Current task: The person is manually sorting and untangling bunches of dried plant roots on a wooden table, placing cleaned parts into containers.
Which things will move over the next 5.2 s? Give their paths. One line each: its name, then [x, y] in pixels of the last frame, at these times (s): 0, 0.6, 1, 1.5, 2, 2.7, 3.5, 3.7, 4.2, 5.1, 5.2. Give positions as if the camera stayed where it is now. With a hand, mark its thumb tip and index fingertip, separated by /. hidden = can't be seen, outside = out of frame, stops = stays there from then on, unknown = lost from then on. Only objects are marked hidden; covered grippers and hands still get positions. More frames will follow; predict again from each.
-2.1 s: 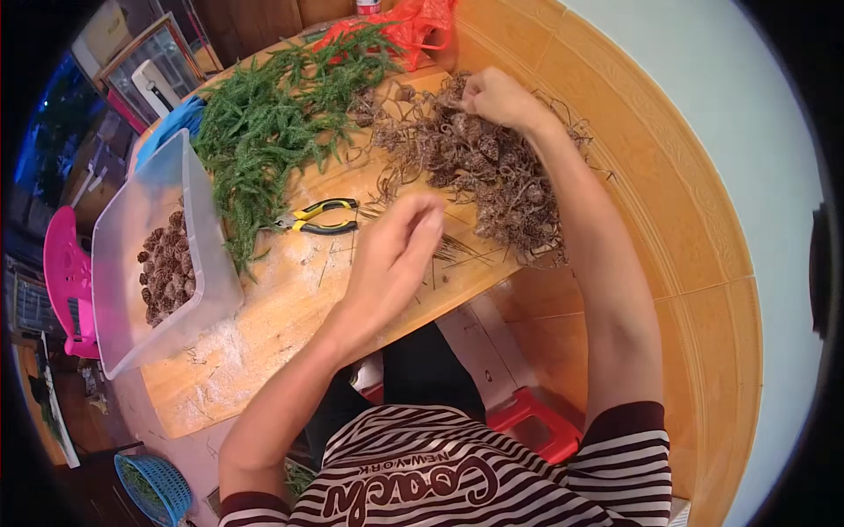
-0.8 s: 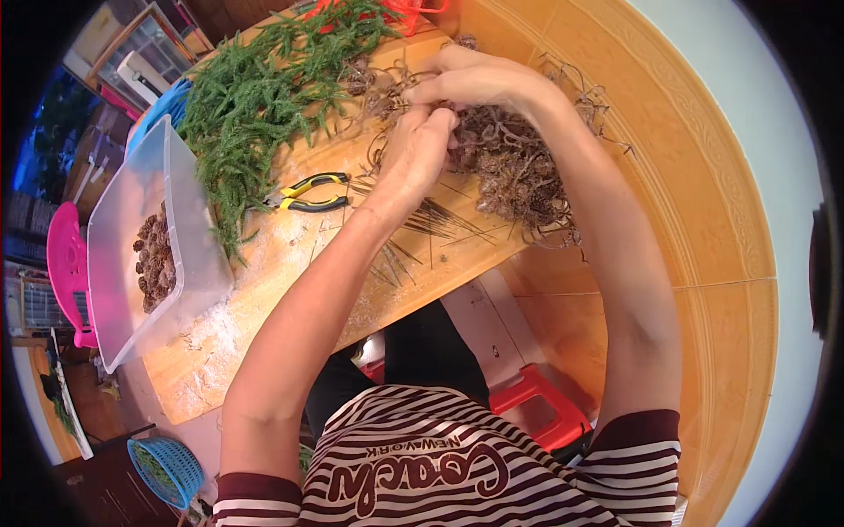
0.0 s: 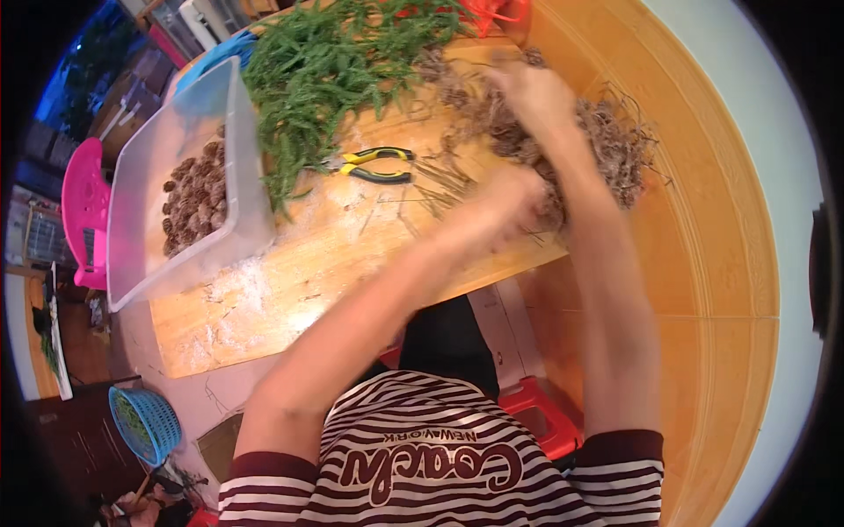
tangled pile of dried brown roots with cones: [570, 148] [538, 132] [548, 143] [566, 157] [569, 155] [580, 144] [556, 146] [554, 147] [559, 153] [590, 161] [587, 160]
left hand: [534, 185]/[529, 203] [180, 146]/[181, 159] [351, 150]/[354, 161] [560, 173]/[540, 177] [537, 170]/[532, 185] [526, 181]/[526, 201] [453, 182]/[450, 185] [169, 151]/[176, 132] [411, 113]/[416, 81] [497, 111]/[475, 110] [499, 111]/[477, 114]
right hand: [486, 73]/[511, 86] [515, 46]/[535, 71] [539, 45]/[543, 77] [519, 60]/[526, 93] [523, 92]/[541, 98] [513, 98]/[511, 96] [532, 63]/[533, 59] [536, 73]/[530, 62] [542, 101]/[524, 79] [510, 70]/[512, 69] [500, 78]/[504, 75]

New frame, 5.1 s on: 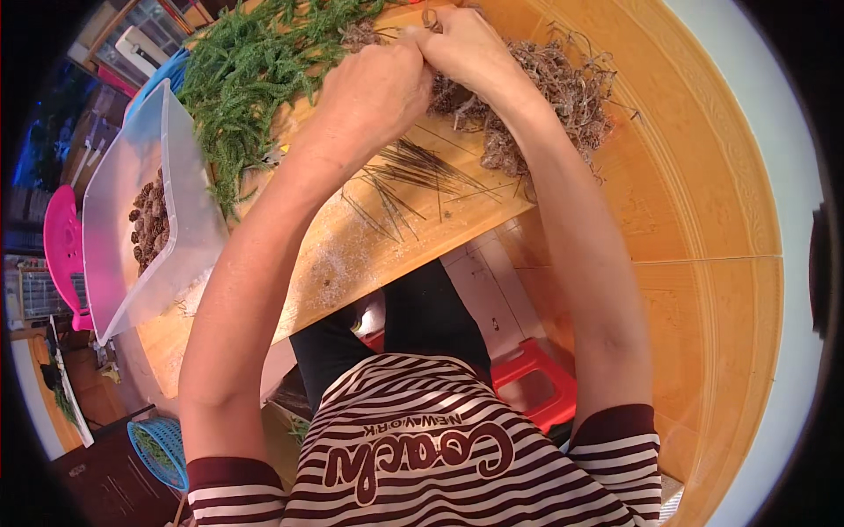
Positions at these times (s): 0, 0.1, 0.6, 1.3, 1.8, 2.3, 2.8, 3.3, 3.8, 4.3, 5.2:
tangled pile of dried brown roots with cones: [530, 99] [526, 98] [506, 99] [515, 99] [509, 81] [503, 79] [492, 74] stops
small brown cone: hidden hidden hidden [500, 144] [502, 135] [497, 134] [498, 126] [498, 140] [487, 134] [494, 162] [491, 175]
left hand: [418, 68]/[397, 72] [418, 67]/[400, 76] [472, 144]/[448, 164] [508, 168]/[477, 143] [508, 159]/[489, 117] [492, 150]/[477, 120] [495, 144]/[474, 141] [508, 162]/[501, 157] [497, 156]/[494, 158] [507, 150]/[497, 166] [511, 146]/[507, 172]
right hand: [417, 22]/[425, 21] [405, 31]/[416, 29] [467, 10]/[492, 19] [484, 3]/[504, 21] [535, 126]/[515, 114] [526, 133]/[515, 123] [518, 125]/[506, 108] [513, 134]/[508, 128] [503, 125]/[493, 115] [498, 114]/[500, 108] [483, 104]/[496, 109]

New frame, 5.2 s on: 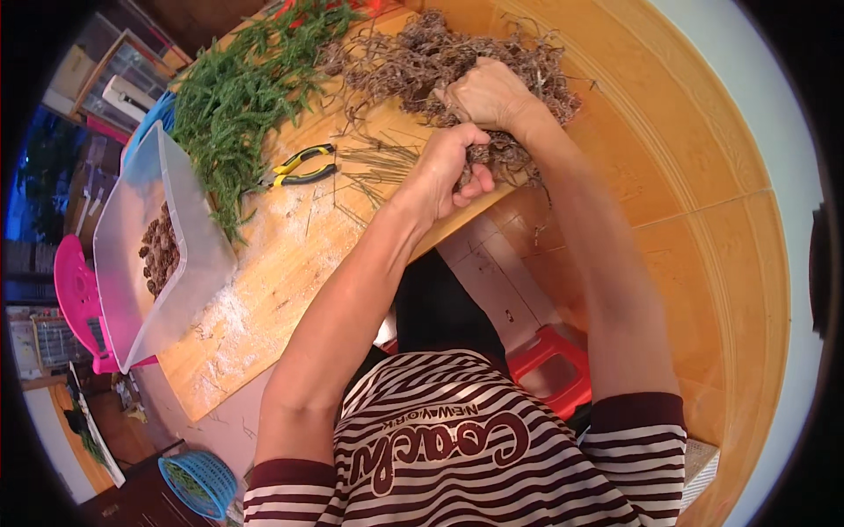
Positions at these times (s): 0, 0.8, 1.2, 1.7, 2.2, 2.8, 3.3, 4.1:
tangled pile of dried brown roots with cones: [455, 72] [460, 88] [460, 71] [446, 76] [445, 72] [446, 78] [478, 83] [456, 68]
small brown cone: [471, 163] [442, 168] [470, 196] [510, 240] [120, 247] hidden hidden hidden
left hand: [484, 133]/[485, 158] [457, 149]/[455, 154] [478, 159]/[473, 170] [531, 211]/[526, 211] [129, 231]/[133, 230] [124, 252]/[118, 232] [432, 116]/[408, 87] [468, 98]/[461, 108]
right hand: [456, 100]/[470, 103] [493, 110]/[459, 54] [462, 108]/[465, 94] [452, 69]/[455, 57] [481, 36]/[482, 35] [475, 32]/[475, 35] [485, 37]/[481, 48] [451, 52]/[454, 48]

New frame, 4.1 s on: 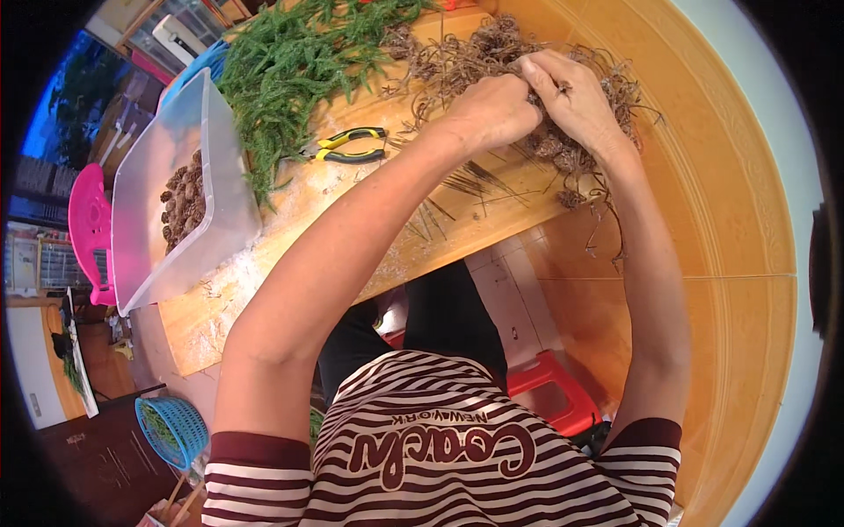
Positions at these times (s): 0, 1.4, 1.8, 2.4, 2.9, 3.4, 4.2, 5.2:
tangled pile of dried brown roots with cones: [521, 82] [521, 101] [525, 100] [522, 90] [535, 88] [535, 85] [525, 75] [519, 93]
small root sprig with brown cones: [398, 42] [398, 42] [398, 42] [398, 42] [398, 42] [398, 42] [411, 55] outside
left hand: [527, 115]/[516, 122] [525, 145]/[507, 160] [526, 141]/[500, 152] [547, 206]/[544, 226] [142, 182]/[146, 183] [257, 121]/[258, 120] [417, 51]/[405, 52] outside
right hand: [521, 65]/[522, 61] [515, 49]/[530, 59] [514, 42]/[525, 54] [523, 42]/[529, 45] [586, 7]/[583, 33] [589, 22]/[581, 41] [539, 130]/[537, 89] outside

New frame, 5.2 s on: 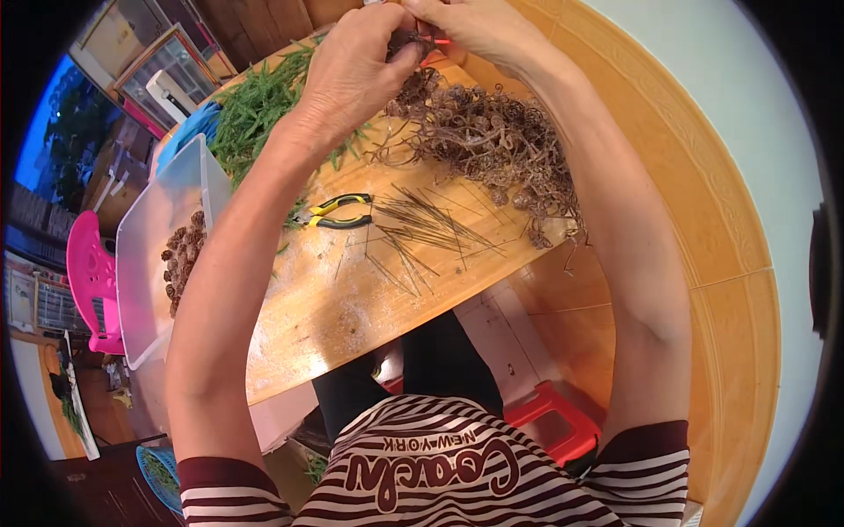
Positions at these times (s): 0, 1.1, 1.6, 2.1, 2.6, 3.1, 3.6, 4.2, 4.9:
tangled pile of dried brown roots with cones: [501, 142] [501, 142] [501, 142] [501, 142] [501, 142] [501, 142] [501, 142] [495, 146] [522, 176]
small root sprig with brown cones: [414, 59] [415, 35] [401, 64] [442, 56] [419, 76] [413, 101] [436, 139] hidden hidden
left hand: [417, 54]/[412, 18] [422, 129]/[417, 113] [424, 138]/[402, 146] [219, 176]/[212, 181] [238, 181]/[225, 145] [426, 131]/[422, 130] [455, 146]/[448, 177] [438, 235]/[450, 230] [468, 185]/[467, 132]
right hand: outside/[431, 23] [426, 47]/[419, 65] [403, 74]/[414, 88] [465, 52]/[459, 73] [458, 54]/[458, 81] [418, 73]/[437, 105] [417, 76]/[441, 87] [499, 52]/[497, 60] [500, 78]/[487, 87]

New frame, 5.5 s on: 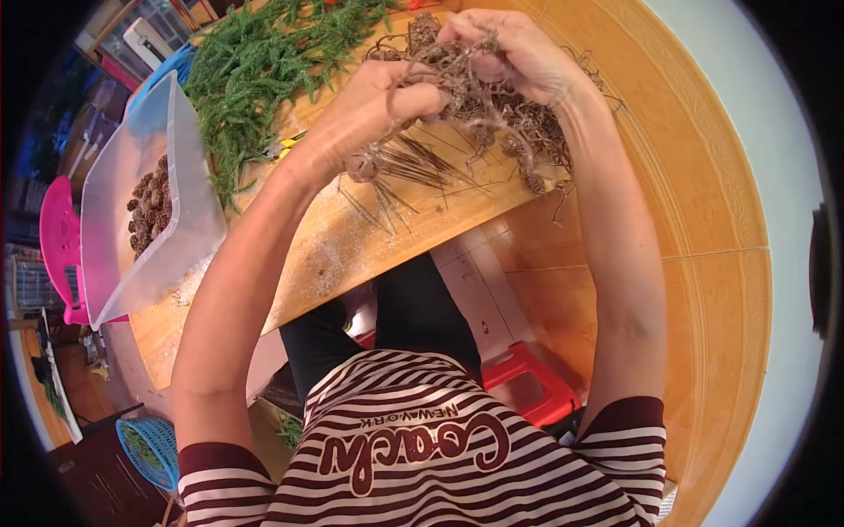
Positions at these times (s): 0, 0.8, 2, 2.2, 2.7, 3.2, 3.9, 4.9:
dried twiggy root strand: [462, 69] [411, 97] [393, 88] [398, 81] [445, 18] [435, 50] [411, 74] [584, 70]
left hand: [443, 101]/[431, 99] [436, 130]/[431, 110] [370, 84]/[377, 76] [275, 61]/[278, 57] [117, 183]/[114, 167] [349, 46]/[371, 21] [300, 34]/[289, 41] [453, 114]/[471, 93]
right hand: [453, 15]/[440, 31] [403, 64]/[423, 80] [397, 93]/[415, 91] [396, 81]/[430, 82] [436, 26]/[472, 58] [436, 60]/[477, 85] [409, 79]/[455, 95] outside

